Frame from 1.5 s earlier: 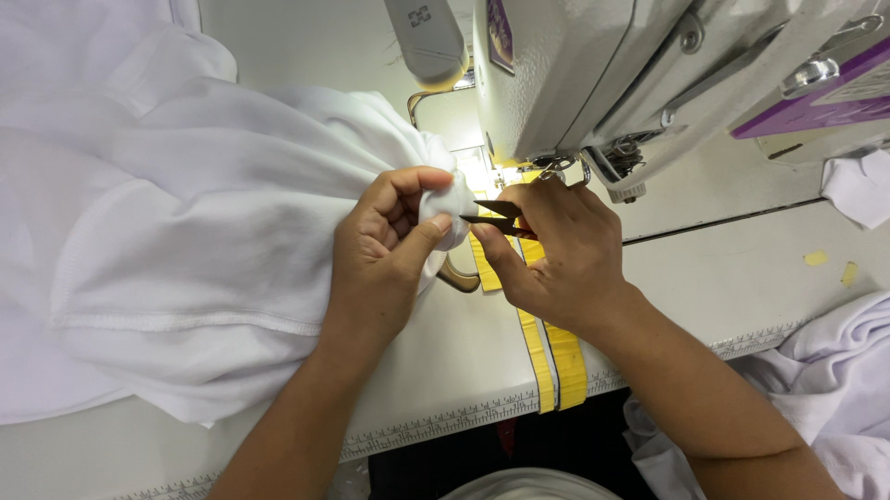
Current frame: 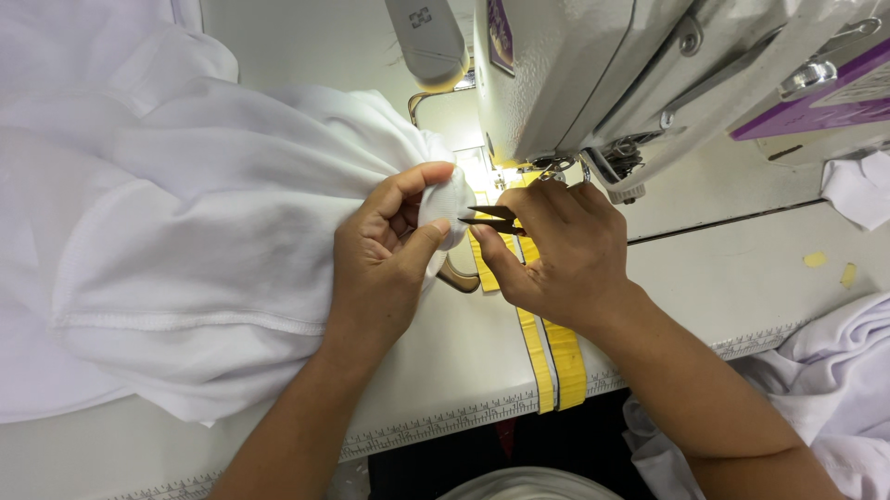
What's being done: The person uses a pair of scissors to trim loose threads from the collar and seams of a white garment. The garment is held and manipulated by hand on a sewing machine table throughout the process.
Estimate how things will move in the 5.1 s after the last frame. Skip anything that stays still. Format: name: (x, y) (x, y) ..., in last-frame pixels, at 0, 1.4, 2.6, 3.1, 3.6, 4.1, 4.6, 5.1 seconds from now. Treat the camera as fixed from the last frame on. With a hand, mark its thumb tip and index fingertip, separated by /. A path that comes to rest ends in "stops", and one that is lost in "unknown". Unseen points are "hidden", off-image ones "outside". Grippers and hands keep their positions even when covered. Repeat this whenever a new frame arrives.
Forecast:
white T-shirt: (257, 243) (257, 244) (219, 363) outside (158, 424) (260, 288) (261, 257) (256, 272)
black thread snip scissors: (506, 221) (497, 226) hidden (607, 367) (445, 402) (473, 353) (497, 245) (500, 251)
left hand: (448, 218)/(448, 166) (447, 226)/(441, 155) (396, 456)/(442, 359) outside/(423, 455) outside/(71, 360) (409, 203)/(412, 149) (432, 207)/(431, 143) (448, 218)/(450, 161)
right hand: (477, 229)/(497, 210) (474, 234)/(494, 214) (429, 386)/(435, 354) (475, 401)/(476, 400) (415, 404)/(392, 386) (451, 358)/(457, 349) (461, 214)/(455, 206) (464, 210)/(461, 208)

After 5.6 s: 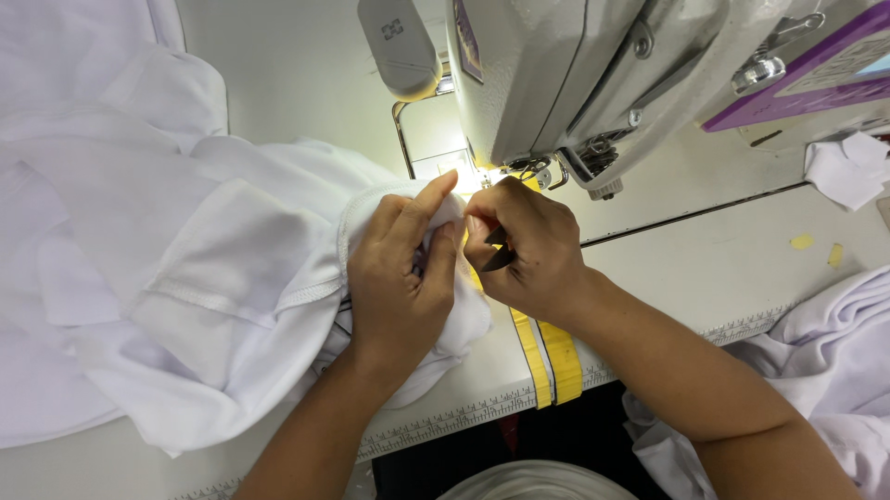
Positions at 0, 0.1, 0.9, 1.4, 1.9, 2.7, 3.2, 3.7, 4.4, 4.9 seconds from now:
black thread snip scissors: (501, 250) (506, 249) (520, 243) hidden hidden (481, 228) (473, 220) (487, 206) hidden hidden
left hand: (447, 224)/(454, 175) (445, 225)/(453, 177) (441, 215)/(437, 176) (444, 232)/(445, 192) (445, 231)/(447, 192) (422, 215)/(424, 176) (422, 212)/(424, 172) (422, 211)/(427, 170) (435, 221)/(438, 188) (437, 220)/(437, 187)
right hand: (477, 210)/(471, 221) (480, 212)/(473, 224) (480, 216)/(470, 227) (470, 212)/(463, 225) (473, 206)/(464, 226) (460, 244)/(456, 203) (464, 226)/(457, 198) (478, 205)/(468, 190) (459, 201)/(449, 211) (463, 201)/(451, 212)

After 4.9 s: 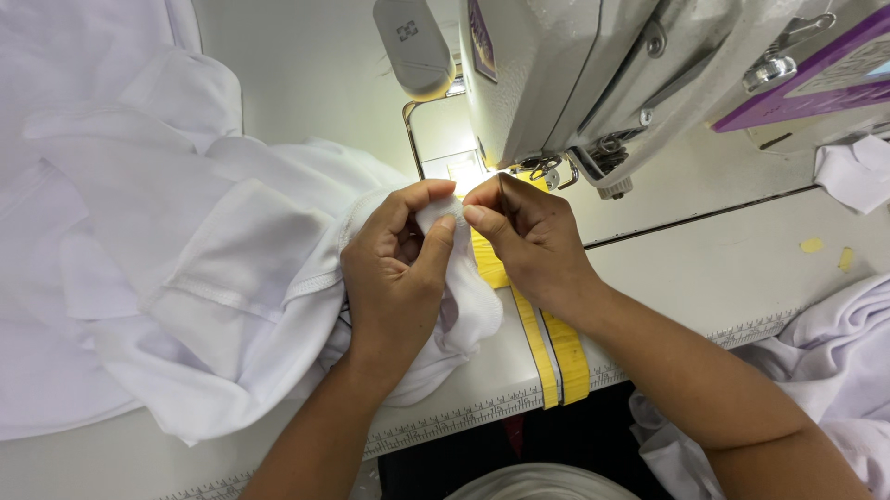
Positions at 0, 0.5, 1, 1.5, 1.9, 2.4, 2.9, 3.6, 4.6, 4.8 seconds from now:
white T-shirt: (264, 278) (265, 278) (266, 277) (267, 295) (287, 420) (261, 276) (278, 241) stops
black thread snip scissors: hidden hidden hidden (506, 271) (568, 312) (485, 292) (484, 247) (490, 232) (506, 259) (523, 260)
left hand: (446, 220)/(446, 188) (449, 222)/(447, 189) (442, 218)/(442, 184) (363, 241)/(382, 192) (403, 482)/outside (412, 179)/(423, 197) (422, 211)/(429, 224) (430, 227)/(438, 242) (458, 241)/(464, 250) (451, 234)/(461, 243)
right hand: (472, 202)/(460, 213) (472, 208)/(463, 212) (481, 200)/(473, 213) (484, 263)/(474, 241) (476, 297)/(461, 313) (466, 282)/(446, 238) (449, 271)/(454, 207) (462, 245)/(469, 201) (484, 226)/(481, 233) (502, 223)/(498, 232)

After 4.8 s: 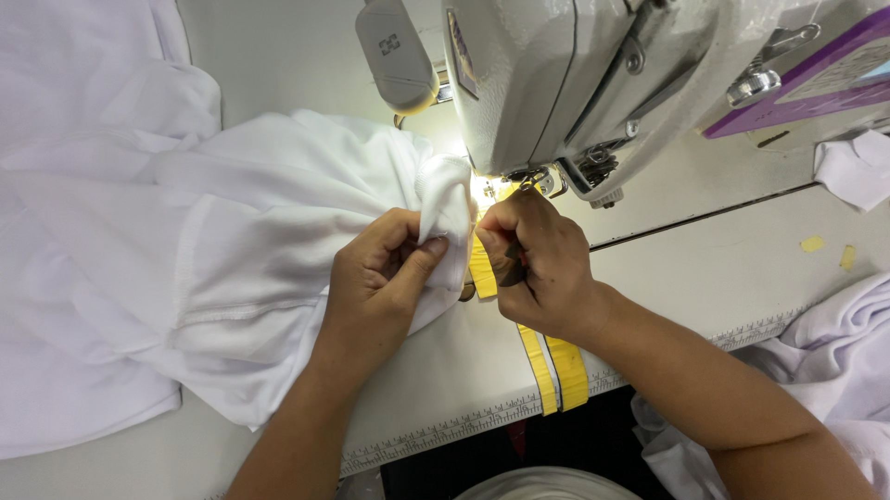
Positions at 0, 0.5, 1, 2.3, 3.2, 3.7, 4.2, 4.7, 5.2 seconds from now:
black thread snip scissors: (512, 264) (483, 230) (490, 229) (480, 238) (479, 237) (474, 238) hidden hidden hidden
left hand: (439, 239)/(449, 248) (425, 239)/(434, 250) (420, 236)/(432, 246) (422, 238)/(429, 249) (423, 238)/(432, 250) (428, 238)/(437, 254) (429, 240)/(434, 258) (429, 230)/(432, 241) (404, 213)/(427, 235)
right hand: (489, 227)/(486, 236) (453, 249)/(467, 208) (457, 246)/(469, 209) (455, 250)/(466, 226) (453, 247)/(462, 220) (454, 247)/(459, 226) (457, 237)/(466, 242) (457, 239)/(468, 260) (467, 229)/(470, 254)

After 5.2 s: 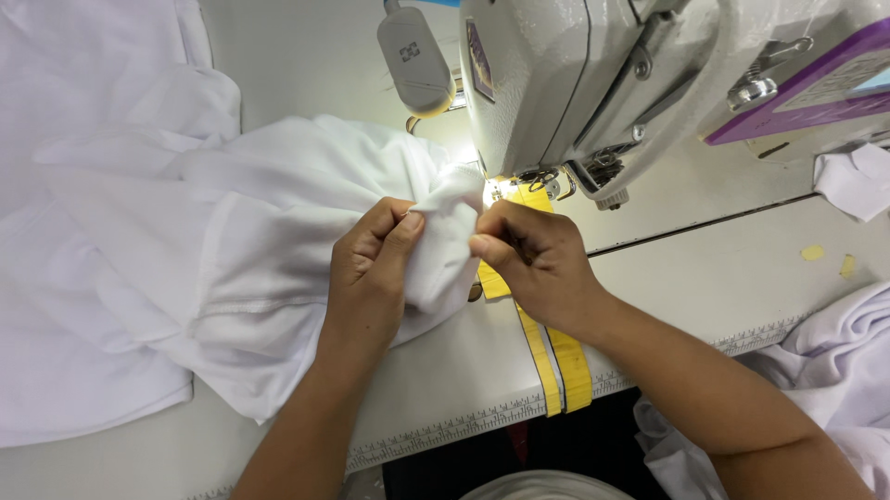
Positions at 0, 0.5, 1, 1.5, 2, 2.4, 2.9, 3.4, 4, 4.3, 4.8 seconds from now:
white T-shirt: (278, 250) (322, 351) (350, 418) (283, 287) (298, 257) stops
black thread snip scissors: hidden (541, 328) (574, 372) (477, 341) (474, 287) (489, 239) (494, 223) (495, 225) (496, 228) (492, 226) (487, 226)
left hand: (420, 212)/(441, 234) (413, 433)/(415, 424) (516, 454)/(484, 408) (368, 197)/(345, 138) (419, 194)/(409, 157) (439, 217)/(441, 170) (446, 225)/(452, 175) (452, 230)/(454, 176) stops
right hand: (479, 229)/(481, 254) (478, 320)/(490, 340) (512, 368)/(532, 390) (475, 319)/(429, 269) (462, 272)/(436, 223) (466, 255)/(477, 208) (476, 229)/(487, 196) (471, 230)/(490, 200) (471, 231)/(488, 205) (475, 227)/(490, 206) (480, 222)/(491, 217)

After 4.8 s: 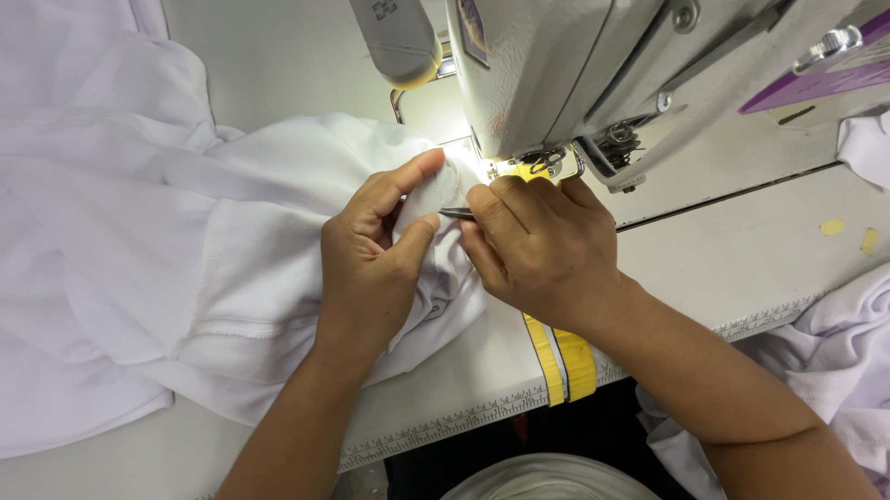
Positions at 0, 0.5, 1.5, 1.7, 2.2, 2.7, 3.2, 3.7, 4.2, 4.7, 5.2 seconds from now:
white T-shirt: (267, 257) (273, 254) (285, 454) outside (248, 330) (263, 285) (264, 285) (262, 284) (265, 282) (265, 286) (269, 288)
black thread snip scissors: (474, 214) (474, 215) (500, 374) (487, 494) (453, 348) (479, 258) (473, 227) (475, 228) (480, 230) (491, 237) (495, 284)
left hand: (432, 221)/(439, 156) (429, 224)/(451, 160) outside/(332, 423) outside/(195, 474) (388, 219)/(391, 155) (410, 217)/(388, 140) (416, 229)/(410, 154) (416, 231)/(415, 154) (418, 230)/(413, 155) (422, 234)/(418, 156) (427, 233)/(420, 157)
right hand: (466, 209)/(479, 203) (471, 210)/(477, 210) (433, 407)/(434, 400) (460, 467)/(451, 473) (453, 355)/(452, 332) (444, 287)/(448, 220) (457, 233)/(465, 212) (456, 234)/(464, 216) (461, 236)/(470, 221) (464, 247)/(472, 234) (472, 252)/(464, 245)

